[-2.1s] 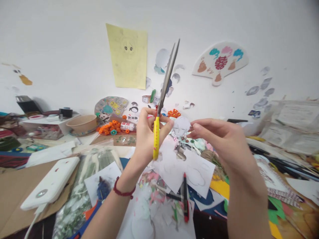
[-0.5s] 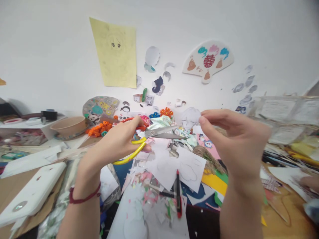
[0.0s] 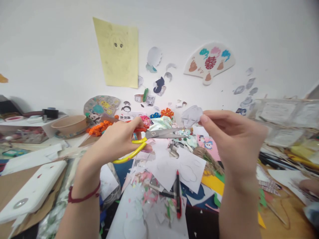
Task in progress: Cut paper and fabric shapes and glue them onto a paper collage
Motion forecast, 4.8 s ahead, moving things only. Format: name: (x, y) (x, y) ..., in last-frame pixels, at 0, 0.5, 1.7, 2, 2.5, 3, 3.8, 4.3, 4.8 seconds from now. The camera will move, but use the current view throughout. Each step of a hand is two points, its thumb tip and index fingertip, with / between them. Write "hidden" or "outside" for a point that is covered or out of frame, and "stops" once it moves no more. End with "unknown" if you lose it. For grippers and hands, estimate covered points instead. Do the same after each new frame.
yellow and red handled scissors: (148, 135) (149, 111) (165, 122) (160, 115) (178, 131) (178, 132) (179, 131) (167, 123) (157, 118)
small white paper cutout: (191, 116) (183, 116) (180, 129) (204, 118) (228, 117) (224, 118) (226, 118) (224, 120) (214, 124)
left hand: (150, 143)/(142, 130) (171, 123)/(152, 115) (172, 130)/(158, 125) (171, 128)/(158, 118) (185, 144)/(172, 127) (185, 144)/(170, 128) (186, 143)/(171, 129) (173, 135)/(162, 128) (168, 124)/(159, 120)
right hand: (202, 119)/(201, 118) (191, 119)/(189, 119) (175, 130)/(175, 129) (198, 118)/(198, 116) (216, 117)/(215, 115) (214, 119)/(217, 116) (216, 120)/(218, 116) (214, 119)/(215, 119) (204, 124)/(201, 123)

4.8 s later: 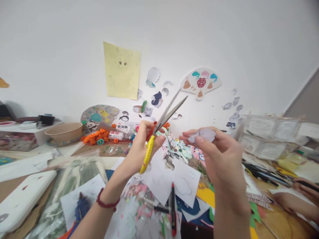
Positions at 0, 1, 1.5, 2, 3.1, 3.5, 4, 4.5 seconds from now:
yellow and red handled scissors: (156, 129) (176, 141) (176, 141) (176, 141) (160, 129) (163, 132) (163, 130) (157, 129)
small white paper cutout: (202, 136) (206, 131) (207, 129) (207, 129) (183, 140) (184, 139) (181, 135) (176, 131)
left hand: (165, 135)/(157, 131) (183, 150)/(170, 138) (185, 147)/(170, 138) (183, 147)/(171, 137) (173, 140)/(157, 134) (177, 144)/(160, 136) (175, 143)/(160, 136) (172, 138)/(157, 134)
right hand: (195, 135)/(193, 135) (198, 130)/(199, 128) (200, 130)/(201, 128) (200, 130)/(201, 129) (176, 142)/(176, 145) (177, 142)/(177, 143) (184, 136)/(186, 149) (183, 132)/(180, 131)

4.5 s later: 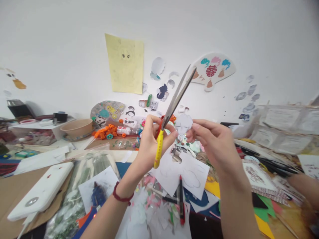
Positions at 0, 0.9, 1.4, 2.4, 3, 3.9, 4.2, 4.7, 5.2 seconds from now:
yellow and red handled scissors: (164, 122) (159, 120) (146, 115) (156, 120) (154, 119) (149, 117) (141, 115) (139, 114) (140, 121)
small white paper cutout: (183, 124) (178, 123) (177, 123) (166, 127) (163, 128) (169, 127) (178, 128) (189, 128) (190, 132)
left hand: (179, 132)/(163, 127) (169, 127)/(156, 125) (151, 126)/(142, 124) (163, 130)/(151, 125) (158, 129)/(149, 124) (154, 126)/(146, 124) (146, 125)/(139, 122) (147, 124)/(137, 121) (141, 130)/(134, 128)
right hand: (192, 125)/(188, 124) (183, 124)/(183, 125) (182, 125)/(182, 126) (170, 129)/(171, 130) (167, 131)/(169, 130) (171, 130)/(174, 130) (182, 128)/(183, 128) (191, 130)/(193, 129) (192, 134)/(193, 135)

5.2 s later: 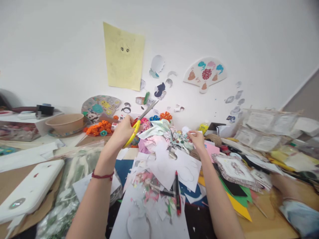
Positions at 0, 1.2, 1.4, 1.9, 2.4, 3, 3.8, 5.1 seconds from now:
yellow and red handled scissors: (140, 118) (128, 134) (128, 135) (134, 142) stops
left hand: (142, 127)/(134, 125) (136, 133)/(125, 130) (133, 132)/(123, 131) (130, 143)/(122, 135) (129, 145)/(122, 136) (127, 144)/(120, 136) (128, 146)/(121, 138) (131, 145)/(123, 135)

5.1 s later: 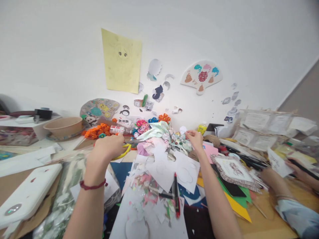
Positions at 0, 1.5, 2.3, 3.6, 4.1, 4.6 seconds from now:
yellow and red handled scissors: (133, 145) (133, 145) (120, 152) hidden (110, 156) (110, 156)
small white paper cutout: (183, 131) (176, 123) (174, 126) (174, 126) (174, 126) (164, 130)
left hand: (129, 147)/(121, 137) (130, 150)/(124, 145) (119, 157)/(114, 153) unknown
right hand: (185, 133)/(185, 133) (181, 128)/(181, 128) (178, 130)/(180, 129) (179, 130)/(180, 128) (179, 130)/(179, 128) (169, 133)/(170, 133)

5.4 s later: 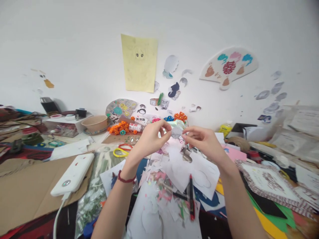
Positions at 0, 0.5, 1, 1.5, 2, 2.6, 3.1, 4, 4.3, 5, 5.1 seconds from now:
small white paper cutout: (176, 131) (148, 140) (135, 201) (143, 187) (160, 179) hidden hidden (177, 161) (178, 177) (194, 181) (197, 183)
white paper sheet with outlines and cut holes: (190, 169) (190, 169) (190, 169) (190, 169) (190, 169) (187, 159) (138, 133) (131, 139) (131, 139) (138, 139) (138, 139)
red and black pen: (191, 197) (191, 197) (191, 195) (191, 193) (190, 191) (211, 190) (208, 208) (196, 209) stops
left hand: (169, 132)/(171, 132) (135, 140)/(136, 140) (128, 202)/(129, 204) (136, 188)/(138, 188) (154, 178)/(156, 178) (168, 156)/(170, 154) (120, 125)/(119, 125) (170, 162)/(170, 162) (172, 173)/(174, 172) (140, 140)/(138, 135) (139, 140)/(138, 135)
right hand: (183, 136)/(183, 134) (204, 184)/(208, 200) (174, 180)/(175, 168) (175, 168)/(175, 162) (190, 184)/(197, 190) (208, 183)/(212, 194) (203, 193)/(209, 207) (192, 175)/(188, 175) (183, 180)/(182, 176) (197, 180)/(196, 182) (197, 182)/(198, 183)

